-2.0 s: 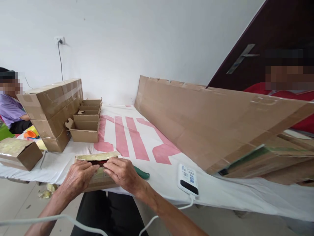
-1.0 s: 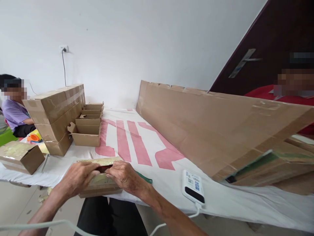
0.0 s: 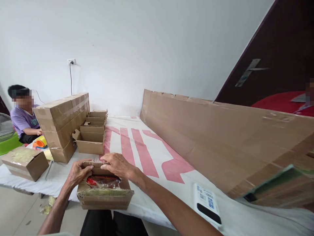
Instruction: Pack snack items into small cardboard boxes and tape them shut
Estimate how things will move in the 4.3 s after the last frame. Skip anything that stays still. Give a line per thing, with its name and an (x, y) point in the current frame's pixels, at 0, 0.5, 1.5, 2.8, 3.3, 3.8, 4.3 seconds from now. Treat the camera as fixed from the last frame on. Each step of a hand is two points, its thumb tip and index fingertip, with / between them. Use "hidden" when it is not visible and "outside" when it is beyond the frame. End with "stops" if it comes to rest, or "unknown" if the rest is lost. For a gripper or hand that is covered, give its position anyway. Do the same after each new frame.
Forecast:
small cardboard box with torn flaps: (104, 188) (105, 187) (105, 186) (103, 184) (103, 184) (103, 182) (103, 182)
left hand: (93, 165)/(93, 167) (94, 163)/(94, 168) (94, 163)/(93, 169) (91, 159)/(94, 161) (97, 158)/(93, 166) (97, 157)/(97, 161) (90, 157)/(91, 160)
right hand: (102, 166)/(102, 164) (101, 161)/(100, 164) (100, 155)/(102, 162) (102, 158)/(106, 164) (104, 158)/(103, 162) (112, 156)/(110, 160) (115, 153)/(109, 148)

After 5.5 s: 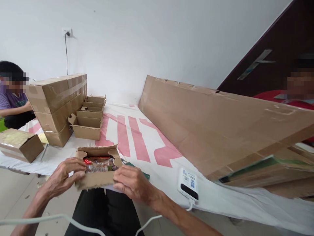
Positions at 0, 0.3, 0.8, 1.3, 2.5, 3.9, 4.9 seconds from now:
red and clear rice cracker packet: (100, 165) (100, 165) (100, 165) (96, 164) (84, 164) (84, 132) (87, 125)
left hand: (85, 172)/(90, 173) (98, 174)/(96, 160) (89, 175)/(81, 159) (86, 174)/(85, 149) (84, 180)/(82, 148) (85, 144)/(78, 126) (83, 137)/(83, 128)
right hand: (113, 182)/(114, 184) (103, 179)/(99, 161) (117, 168)/(119, 161) (105, 160)/(103, 162) (107, 156)/(107, 162) (99, 133)/(99, 127) (99, 130)/(100, 130)

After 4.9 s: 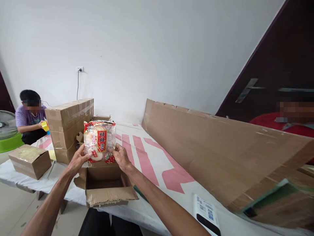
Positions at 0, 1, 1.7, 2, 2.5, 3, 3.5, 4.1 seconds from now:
red and clear rice cracker packet: (100, 142) (100, 129) (87, 133) (96, 152) (97, 150) (97, 150) (97, 148) (100, 139)
small open cardboard box: (98, 139) (98, 139) (98, 139) (98, 139) (98, 139) (98, 139) (98, 139) (102, 127)
left hand: (93, 153)/(93, 144) (93, 140)/(92, 134) (81, 145)/(79, 141) (82, 159)/(84, 152) (86, 150)/(90, 146) (87, 153)/(94, 148) (92, 157)/(99, 152) (97, 145)/(103, 142)
right hand: (107, 147)/(107, 147) (108, 137)/(108, 138) (115, 169)/(117, 173) (116, 170)/(114, 171) (117, 168)/(114, 168) (139, 176)/(138, 173) (146, 196)/(141, 189) (147, 197)/(144, 189)

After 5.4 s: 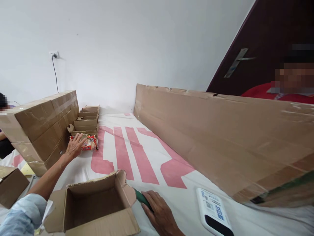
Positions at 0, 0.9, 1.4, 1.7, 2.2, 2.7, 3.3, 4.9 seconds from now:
small cardboard box with torn flaps: (96, 206) (94, 200) (81, 159) (79, 151) (78, 152) (76, 158) stops
red and clear rice cracker packet: (84, 142) (84, 149) (84, 149) (84, 149) hidden hidden hidden hidden
green utility knife: (141, 198) (140, 197) (138, 196) (138, 195) (137, 193) (132, 176) (133, 179) (134, 180)
small cardboard box with yellowish tape: (11, 186) (11, 186) (11, 186) (11, 186) (11, 186) (11, 186) (11, 186) (15, 197)
left hand: (79, 146)/(87, 139) outside/(96, 220) (71, 169)/(77, 165) (71, 157)/(75, 153) (77, 162)/(78, 149) (89, 179)/(92, 172) (95, 174)/(93, 170) (2, 191)/outside
right hand: (144, 201)/(140, 193) (142, 201)/(139, 195) (142, 200)/(139, 195) (142, 200)/(139, 195) (142, 197)/(139, 194) (136, 179)/(135, 178) (137, 183)/(135, 181) (137, 184)/(136, 182)

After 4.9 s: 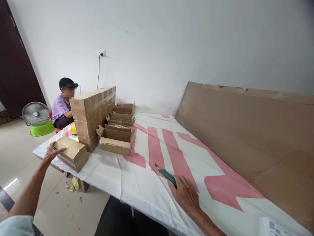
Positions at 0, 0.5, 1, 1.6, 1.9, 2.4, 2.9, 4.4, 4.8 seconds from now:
green utility knife: (167, 176) (166, 174) (166, 174) (174, 180) (174, 180) (174, 180) (165, 173) (126, 161) (124, 161)
small cardboard box with yellowish tape: (71, 153) (107, 165) (116, 168) (124, 172) (126, 173) (126, 172) (127, 171) (127, 176) (127, 177)
left hand: (65, 147)/(57, 142) (94, 163)/(89, 154) (99, 162)/(97, 156) (104, 162)/(104, 161) (107, 162)/(105, 163) (108, 162)/(108, 159) (111, 160)/(110, 160) (110, 169)/(112, 164) (110, 169)/(112, 164)
right hand: (170, 180)/(170, 179) (170, 178)/(169, 177) (171, 178)/(169, 175) (149, 179)/(142, 166) (149, 177)/(143, 166) (150, 178)/(143, 165) (161, 177)/(159, 168) (129, 161)/(126, 163) (129, 160)/(126, 164)

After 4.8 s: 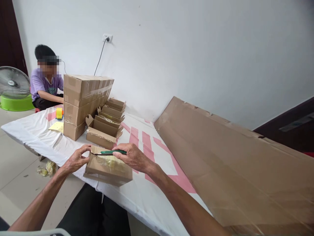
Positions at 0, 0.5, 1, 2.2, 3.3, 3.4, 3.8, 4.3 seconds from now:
green utility knife: (111, 153) (108, 149) (140, 157) (164, 188) stops
small cardboard box with yellowish tape: (108, 167) (108, 165) (109, 165) (110, 162) (110, 161) (110, 161) (110, 170) (110, 170)
red snack packet: hidden hidden hidden (112, 164) (112, 164) (112, 164) (112, 164) (104, 166)
left hand: (93, 159)/(96, 154) (95, 155)/(97, 151) (94, 153)/(96, 149) (95, 165)/(97, 137) (89, 148)/(92, 144) (92, 155)/(92, 146) (92, 181)/(91, 153) (93, 179)/(92, 153)
right hand: (115, 153)/(111, 156) (111, 147)/(115, 154) (143, 156)/(141, 161) (123, 168)/(127, 150) (136, 165)/(132, 158) (135, 165)/(130, 160) (128, 170)/(125, 172) (111, 174)/(109, 170)

